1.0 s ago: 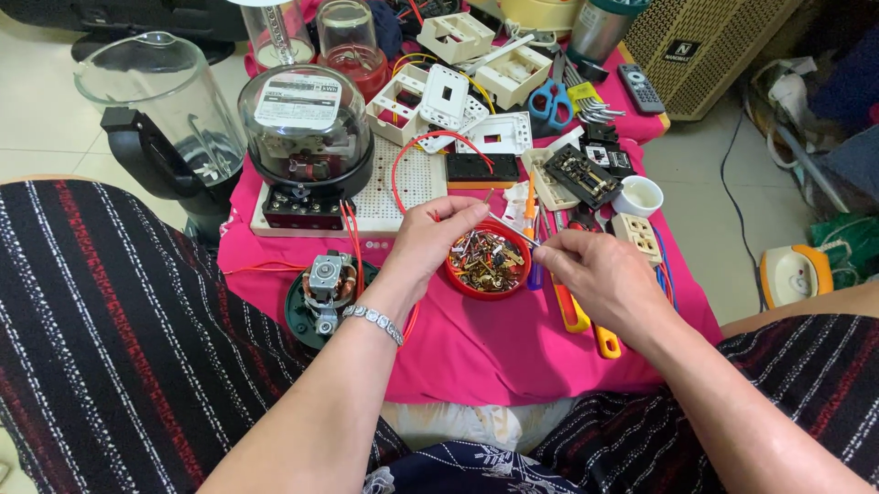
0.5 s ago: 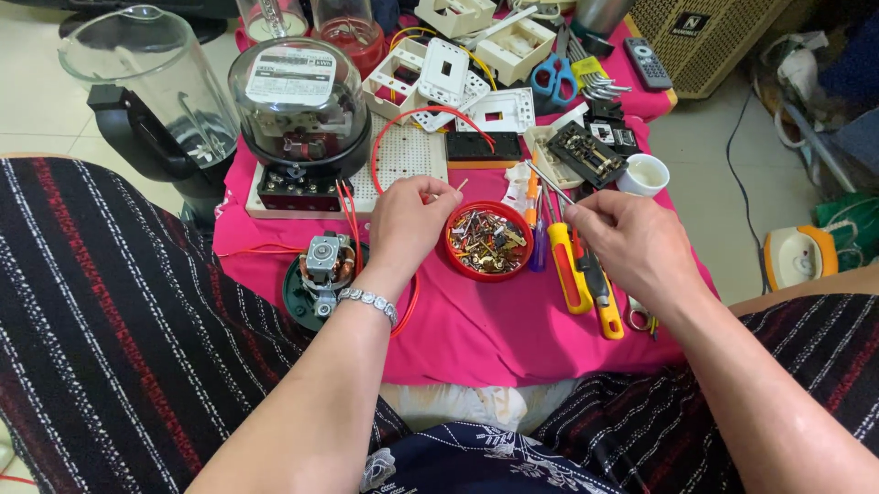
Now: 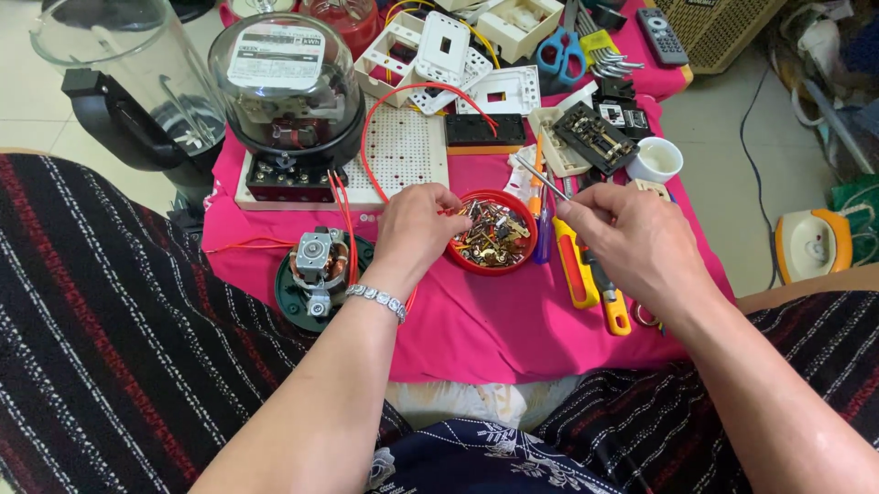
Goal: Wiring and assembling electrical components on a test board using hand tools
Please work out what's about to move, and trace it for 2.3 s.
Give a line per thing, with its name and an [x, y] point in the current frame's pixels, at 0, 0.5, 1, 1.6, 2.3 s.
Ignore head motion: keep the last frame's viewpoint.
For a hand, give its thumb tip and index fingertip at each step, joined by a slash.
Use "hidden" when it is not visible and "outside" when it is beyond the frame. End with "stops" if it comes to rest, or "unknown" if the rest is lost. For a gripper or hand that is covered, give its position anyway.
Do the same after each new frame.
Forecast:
thin metal-shaft screwdriver: [552, 187] [554, 194] [569, 200] [510, 106] [533, 73]
left hand: [462, 224]/[457, 212] [448, 211]/[433, 199] [463, 205]/[444, 192] [469, 193]/[462, 183] [457, 211]/[431, 205]
right hand: [571, 214]/[568, 219] [569, 214]/[567, 224] [559, 218]/[562, 227] [506, 166]/[519, 116] [490, 120]/[528, 116]

